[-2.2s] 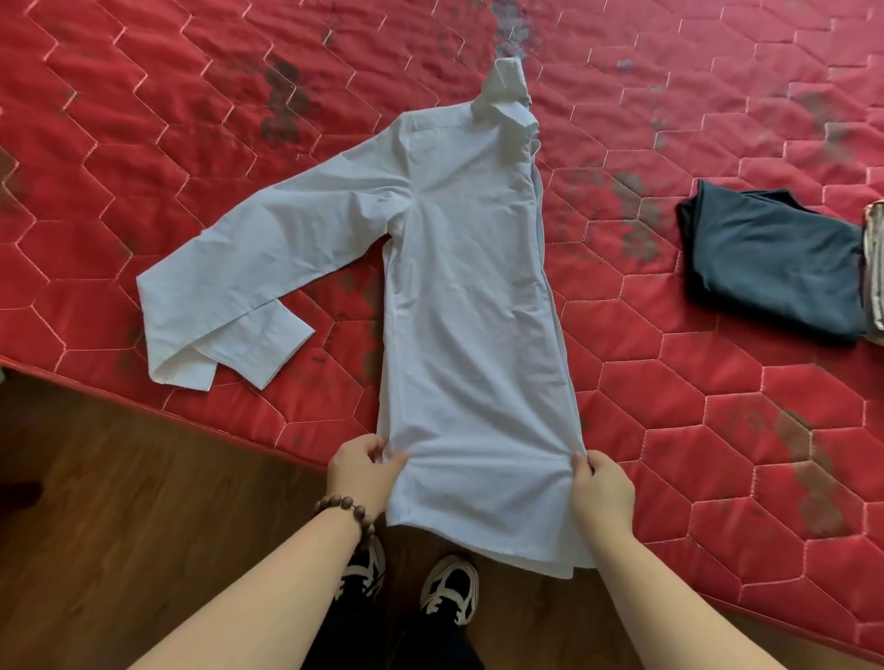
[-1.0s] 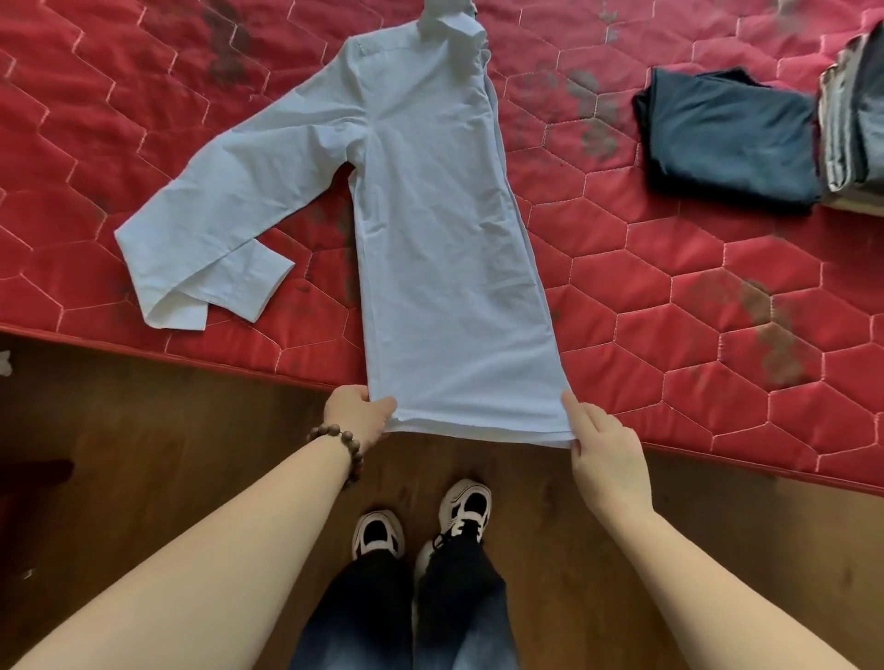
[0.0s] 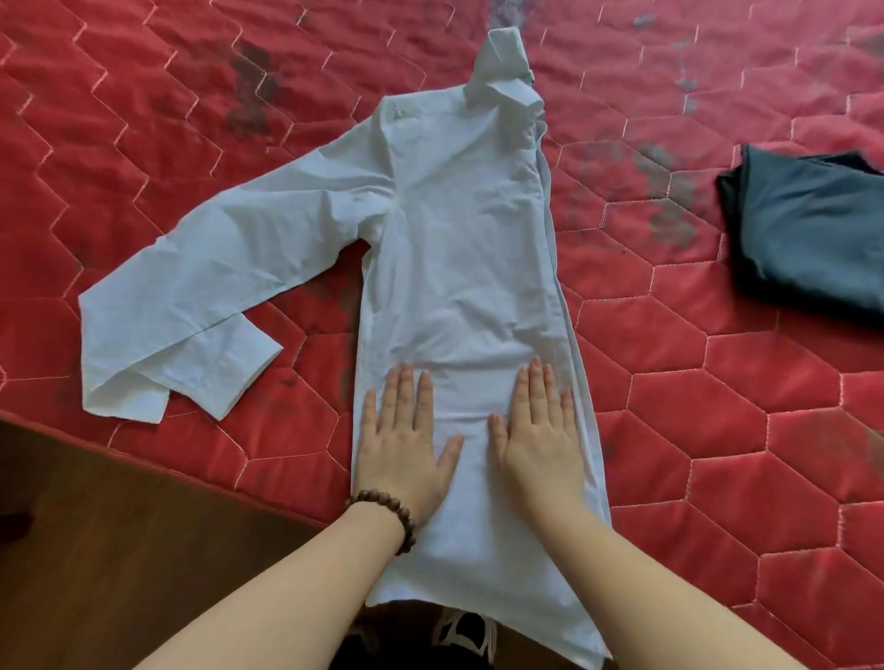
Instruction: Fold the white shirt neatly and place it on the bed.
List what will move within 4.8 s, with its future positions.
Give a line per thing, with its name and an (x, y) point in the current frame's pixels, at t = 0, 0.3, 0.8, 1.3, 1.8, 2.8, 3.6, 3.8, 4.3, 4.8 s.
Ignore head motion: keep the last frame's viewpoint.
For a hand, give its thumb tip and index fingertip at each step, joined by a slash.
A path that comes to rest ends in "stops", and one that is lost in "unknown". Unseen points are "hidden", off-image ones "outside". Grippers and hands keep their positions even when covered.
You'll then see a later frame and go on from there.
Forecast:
white shirt: (463, 325) (463, 301) (460, 272) (448, 255) (434, 284) (303, 199) (299, 178) (310, 197) (348, 167) (317, 135)
left hand: (458, 429)/(417, 367) (467, 322)/(446, 272) (446, 213)/(414, 169) (451, 166)/(439, 124) (380, 236)/(368, 197) (57, 286)/(67, 252) outside (29, 334)/(28, 307) (77, 296)/(76, 286) (32, 274)/(24, 293)
right hand: (498, 406)/(530, 359) (476, 322)/(487, 280) (482, 197)/(517, 160) (460, 160)/(485, 123) (434, 251)/(450, 217) (114, 270)/(109, 255) (76, 307)/(83, 273) (97, 328)/(109, 287) (206, 245)/(203, 223) (159, 200)/(172, 206)

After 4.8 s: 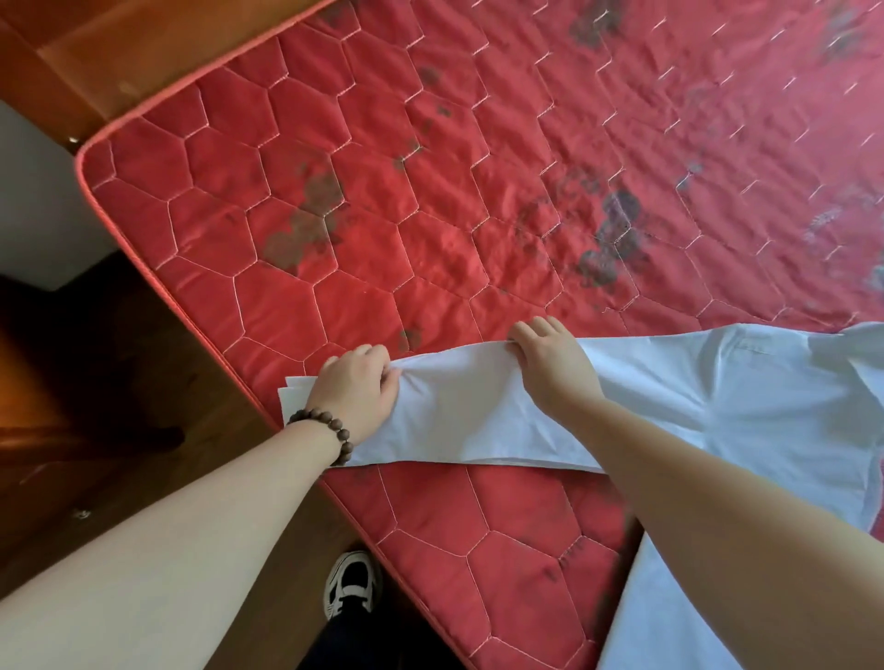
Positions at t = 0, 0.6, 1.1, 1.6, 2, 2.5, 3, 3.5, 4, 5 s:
white shirt: (773, 456) (770, 424) (759, 464) (713, 500) (767, 477) (719, 506) (654, 543) (830, 530) (848, 566) (769, 598)
left hand: (389, 361)/(379, 380) (387, 364)/(348, 380) (361, 366)/(323, 391) (380, 380)/(347, 401) (390, 383)/(353, 401) (354, 405)/(312, 412) (287, 397)/(285, 387) (583, 471)/(531, 348) (702, 452)/(715, 386) (828, 553)/(844, 500)
right hand: (515, 341)/(519, 347) (520, 353)/(533, 347) (528, 357)/(544, 325) (384, 422)/(395, 375) (618, 370)/(648, 339) (401, 424)/(426, 376) (266, 491)/(301, 401) (665, 292)/(651, 276) outside outside

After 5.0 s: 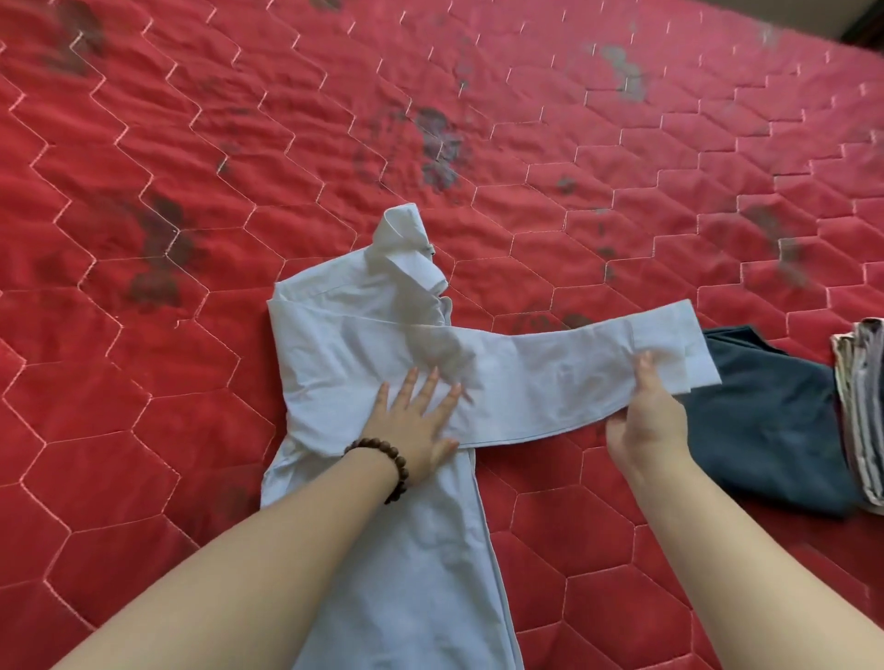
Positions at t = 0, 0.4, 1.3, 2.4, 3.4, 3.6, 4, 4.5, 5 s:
white shirt: (407, 504) (372, 501) (331, 483) (385, 456) (397, 434) (387, 430) (382, 412) (388, 420) (378, 438)
left hand: (455, 428)/(454, 375) (365, 298)/(415, 335) (304, 317)/(357, 336) (380, 395)/(358, 340) (392, 384)/(382, 334) (352, 321)/(347, 294) (329, 261)/(312, 279) (372, 320)/(363, 280) (330, 364)/(339, 333)
right hand: (634, 346)/(626, 344) (394, 385)/(390, 331) (301, 342)/(295, 349) (395, 381)/(404, 337) (391, 260)/(414, 227) (420, 226)/(425, 205) (415, 215)/(420, 208) (390, 274)/(401, 233) (386, 344)/(387, 305)

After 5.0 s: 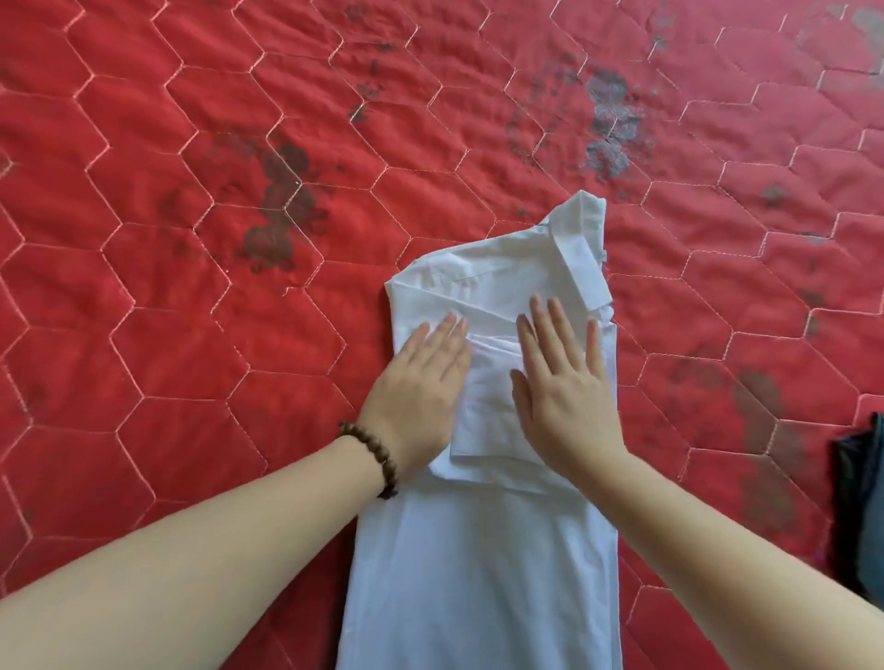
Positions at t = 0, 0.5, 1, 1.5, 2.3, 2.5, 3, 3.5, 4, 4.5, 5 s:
white shirt: (490, 483) (483, 511) (480, 555) (495, 661) outside (512, 640) (494, 525) (493, 529) (492, 529) (496, 533) (492, 585)
left hand: (450, 382)/(460, 342) (452, 455)/(422, 385) (419, 595)/(396, 511) outside outside outside (367, 613)/(342, 657) (454, 667)/(467, 616) (406, 591)/(393, 518) outside/(397, 654) outside
right hand: (517, 369)/(524, 320) (510, 440)/(527, 386) (522, 597)/(539, 526) outside outside outside (599, 660)/outside (522, 626)/(531, 568) (542, 602)/(569, 534) outside outside

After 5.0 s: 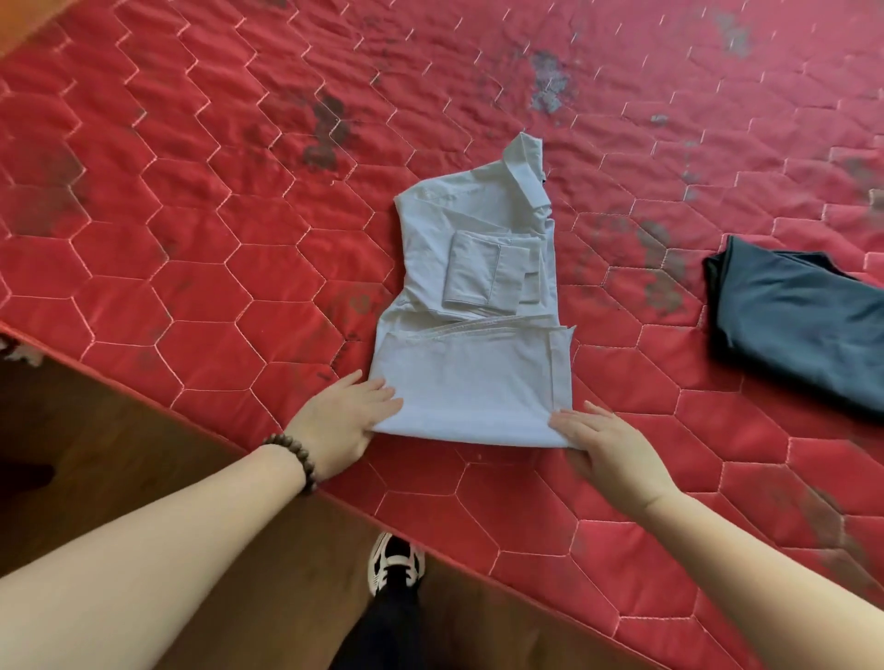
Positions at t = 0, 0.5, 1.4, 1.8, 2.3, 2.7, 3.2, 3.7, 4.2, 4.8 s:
white shirt: (477, 311) (478, 300) (470, 290) (472, 292) (471, 291) (465, 292) (471, 297) (561, 277) (546, 278) (497, 271)
left hand: (363, 431)/(397, 402) (385, 272)/(381, 290) (401, 214)/(395, 222) (461, 263)/(461, 251) (441, 248)/(427, 222) (471, 318)/(466, 287) (439, 285)/(423, 251) (527, 259)/(519, 223) (542, 258)/(537, 223) (739, 294)/(712, 253)
right hand: (575, 453)/(554, 426) (595, 282)/(593, 286) (541, 222)/(546, 231) (475, 263)/(475, 241) (500, 240)/(506, 220) (475, 301)/(475, 271) (515, 283)/(527, 252) (601, 265)/(618, 237) (574, 261)/(593, 228) (846, 333)/(883, 300)

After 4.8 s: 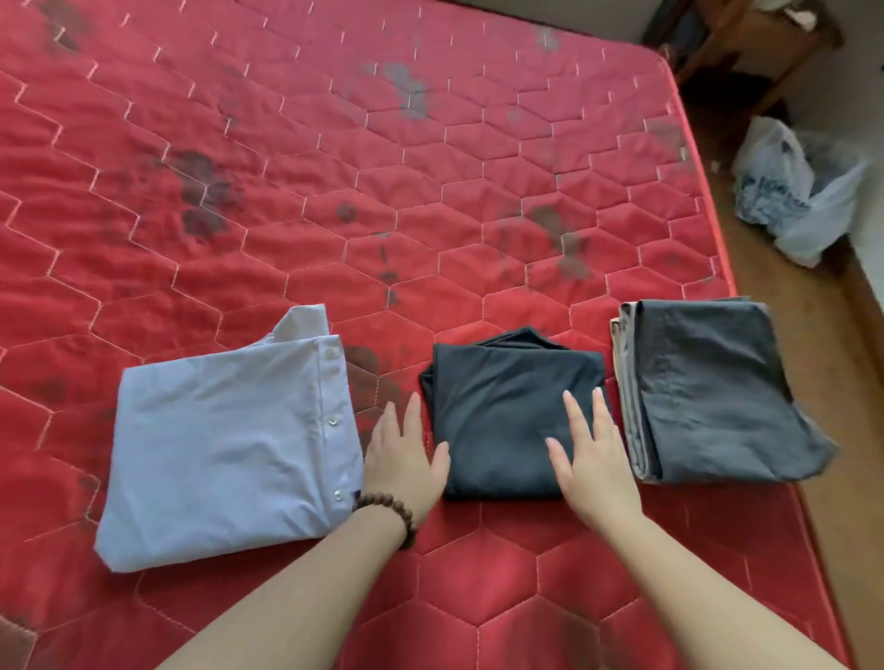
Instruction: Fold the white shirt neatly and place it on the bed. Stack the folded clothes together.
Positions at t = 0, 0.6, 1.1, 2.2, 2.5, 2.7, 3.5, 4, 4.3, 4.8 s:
white shirt: (232, 445) (232, 445) (232, 445) (328, 337) (323, 357) (296, 357) hidden hidden hidden outside
dark folded garment: (514, 417) (519, 421) (357, 424) (263, 455) (263, 482) (222, 500) hidden hidden hidden outside
left hand: (443, 437)/(411, 388) (479, 412)/(471, 384) (287, 422)/(281, 372) (188, 461)/(181, 419) (178, 502)/(175, 447) (108, 536)/(94, 466) unknown
right hand: (550, 440)/(571, 393) (558, 414)/(574, 382) (410, 411)/(408, 385) (303, 435)/(325, 369) (316, 463)/(299, 418) (287, 475)/(265, 429) unknown

